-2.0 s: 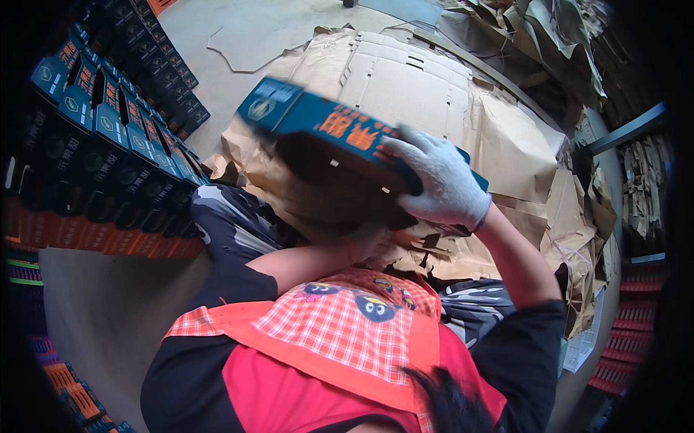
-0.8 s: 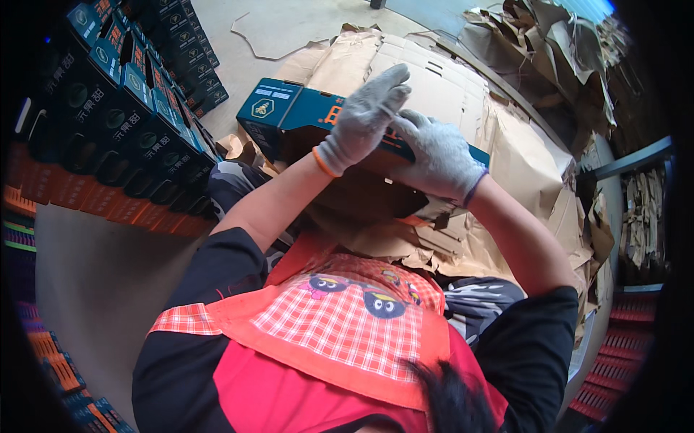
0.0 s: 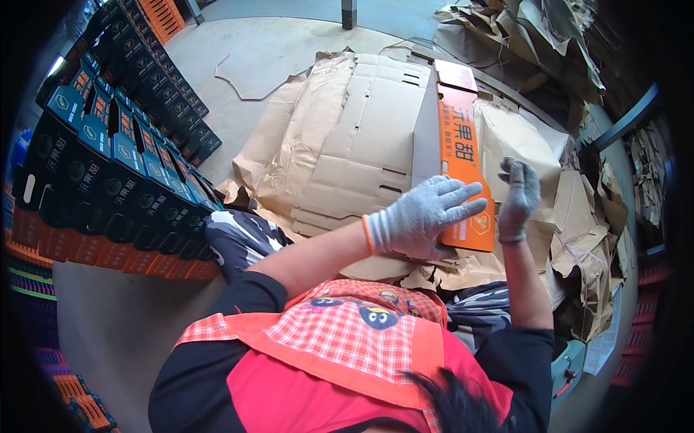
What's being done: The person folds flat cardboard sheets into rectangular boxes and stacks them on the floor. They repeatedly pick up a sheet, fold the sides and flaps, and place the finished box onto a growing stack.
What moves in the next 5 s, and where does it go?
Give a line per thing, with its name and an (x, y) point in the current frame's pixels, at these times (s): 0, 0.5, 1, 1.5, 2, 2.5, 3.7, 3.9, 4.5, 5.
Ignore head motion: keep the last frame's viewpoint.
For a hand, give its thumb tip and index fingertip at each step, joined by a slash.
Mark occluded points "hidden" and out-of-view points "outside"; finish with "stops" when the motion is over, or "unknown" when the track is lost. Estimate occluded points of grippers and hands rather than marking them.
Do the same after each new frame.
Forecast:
teal and orange cardboard box: (450, 157) (448, 160) (400, 140) (374, 170) (367, 164) (322, 128) (44, 132) hidden hidden hidden
stack of teal and orange boxes: (114, 184) (114, 184) (114, 184) (114, 184) (114, 184) (114, 184) (114, 184) (114, 184) (110, 196) (117, 168)
left hand: (450, 255)/(484, 203) (474, 268)/(455, 180) (387, 238)/(380, 183) (352, 245)/(364, 210) (353, 240)/(358, 198) unknown
right hand: (504, 173)/(498, 169) (464, 199)/(474, 197) (368, 167)/(382, 163) (383, 109)/(377, 115) (373, 187)/(364, 175) (371, 181)/(357, 134) unknown

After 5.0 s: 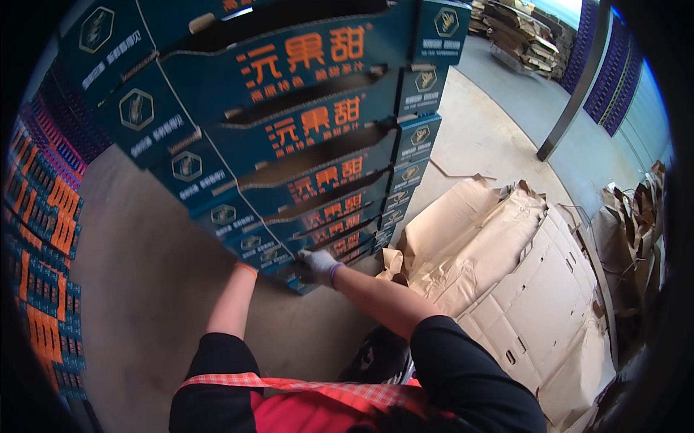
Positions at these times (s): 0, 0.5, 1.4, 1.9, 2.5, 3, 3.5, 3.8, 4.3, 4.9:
stack of teal and orange boxes: (298, 141) (315, 155) (309, 169) (316, 182) (299, 105) stops
foldable cardboard box sheet with teal and orange print: (537, 303) (537, 303) (537, 303) (537, 303) (537, 303) (537, 303) (530, 309) (524, 331) (528, 332) (527, 343)
left hand: (239, 226)/(262, 218) (261, 226)/(277, 222) (271, 223)/(264, 220) (304, 245)/(305, 245) (340, 285)/(343, 281) (405, 265)/(412, 257) (488, 284)/(476, 260) (482, 300)/(475, 277) (485, 288)/(475, 279) (487, 311)/(496, 298)
right hand: (297, 254)/(295, 259) (423, 275)/(424, 278) (395, 186)/(396, 192) (385, 196)/(385, 204) (415, 255)/(411, 255) (467, 374)/(466, 373) (537, 366)/(540, 373) (514, 388)/(523, 392) (531, 388)/(536, 387) (525, 399)/(533, 386)

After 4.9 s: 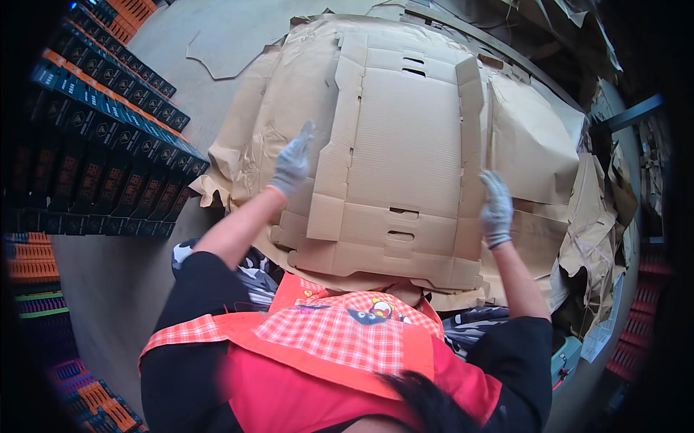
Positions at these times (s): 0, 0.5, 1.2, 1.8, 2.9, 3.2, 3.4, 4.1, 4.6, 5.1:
foldable cardboard box sheet with teal and orange print: (403, 146) (401, 158) (393, 154) (425, 137) (325, 168) (314, 165) (327, 148) (457, 163) (438, 143) (406, 138)
left hand: (322, 153)/(323, 133) (336, 175)/(322, 175) (325, 174)/(316, 139) (383, 213)/(394, 212) (445, 230)/(424, 167) (419, 163)/(397, 89) (352, 247)/(363, 200) (460, 280)/(497, 229) (470, 285)/(472, 196) (432, 270)/(408, 192)
right hand: (474, 201)/(468, 182) (456, 219)/(458, 210) (425, 204)/(433, 177) (476, 191)/(481, 127) (446, 120)/(455, 130) (403, 171)/(404, 122) (441, 152)/(434, 106) (515, 205)/(519, 177) (430, 192)/(422, 179) (382, 106)/(384, 99)

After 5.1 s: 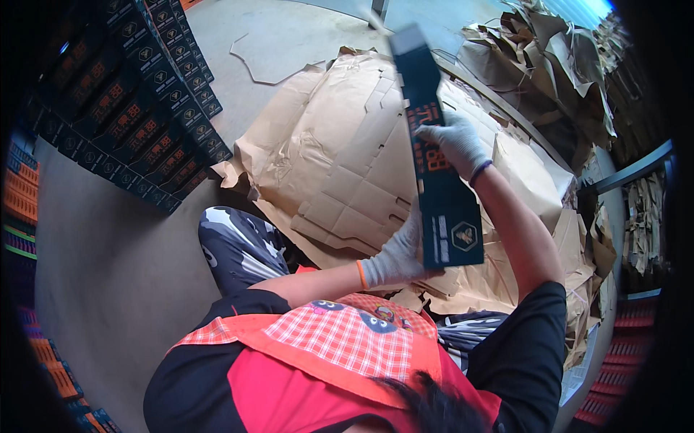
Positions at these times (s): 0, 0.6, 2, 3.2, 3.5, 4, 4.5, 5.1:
foldable cardboard box sheet with teal and orange print: (436, 157) (411, 190) (449, 178) (364, 191) (364, 194) (417, 171) (482, 192) (474, 175)
left hand: (439, 268)/(431, 198) (315, 211)/(339, 204) (370, 215)/(376, 213) (454, 250)/(440, 182) (396, 136)/(404, 113) (390, 279)/(418, 214) (482, 282)/(481, 197) (466, 268)/(464, 194)
right hand: (422, 131)/(423, 127) (436, 269)/(429, 250) (497, 215)/(499, 184) (445, 152)/(450, 162) (399, 197)/(392, 157) (430, 234)/(432, 233) (483, 235)/(496, 221) (449, 173)/(448, 169)

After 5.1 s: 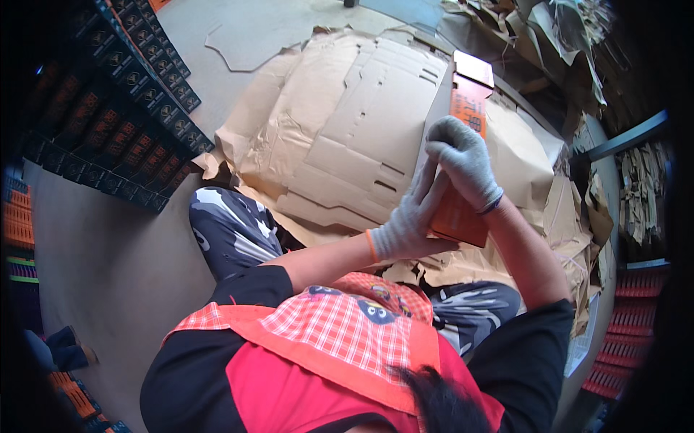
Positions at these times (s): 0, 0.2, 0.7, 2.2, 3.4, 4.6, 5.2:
foldable cardboard box sheet with teal and orange print: (458, 146) (413, 138) (357, 129) (186, 208) stops
foldable cardboard box sheet with teal and orange print: (369, 130) (369, 130) (369, 130) (369, 130) (369, 130) (400, 150) (405, 143)
left hand: (457, 243)/(448, 167) (368, 211)/(381, 169) (340, 184)/(358, 156) (225, 180)/(222, 169) outside (331, 157)/(312, 139) (355, 169)/(340, 145)
right hand: (431, 145)/(430, 142) (445, 183)/(446, 173) (383, 211)/(392, 158) (257, 273)/(241, 265) (500, 314)/(505, 311) (436, 205)/(466, 204) (428, 198)/(443, 187)

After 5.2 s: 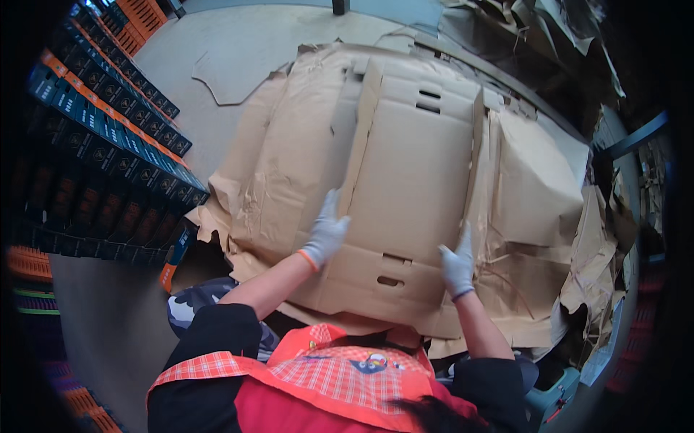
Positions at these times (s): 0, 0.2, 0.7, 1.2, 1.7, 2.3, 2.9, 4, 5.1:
foldable cardboard box sheet with teal and orange print: (410, 184) (412, 194) (415, 197) (390, 257) (420, 221) (349, 234) (343, 208) (426, 194) (426, 195)
left hand: (354, 216)/(336, 187) (370, 200)/(359, 175) (358, 212)/(343, 209) (332, 328)/(325, 322) (327, 236)/(328, 214) (407, 353)/(412, 315) (452, 301)/(443, 229) (405, 333)/(450, 302) (414, 338)/(447, 268)
right hand: (440, 241)/(457, 224) (432, 236)/(437, 215) (472, 248)/(475, 241) (430, 349)/(425, 328) (475, 259)/(475, 230) (476, 221)/(508, 182) (495, 226)/(505, 234) (441, 241)/(437, 242) (428, 124)/(426, 121)

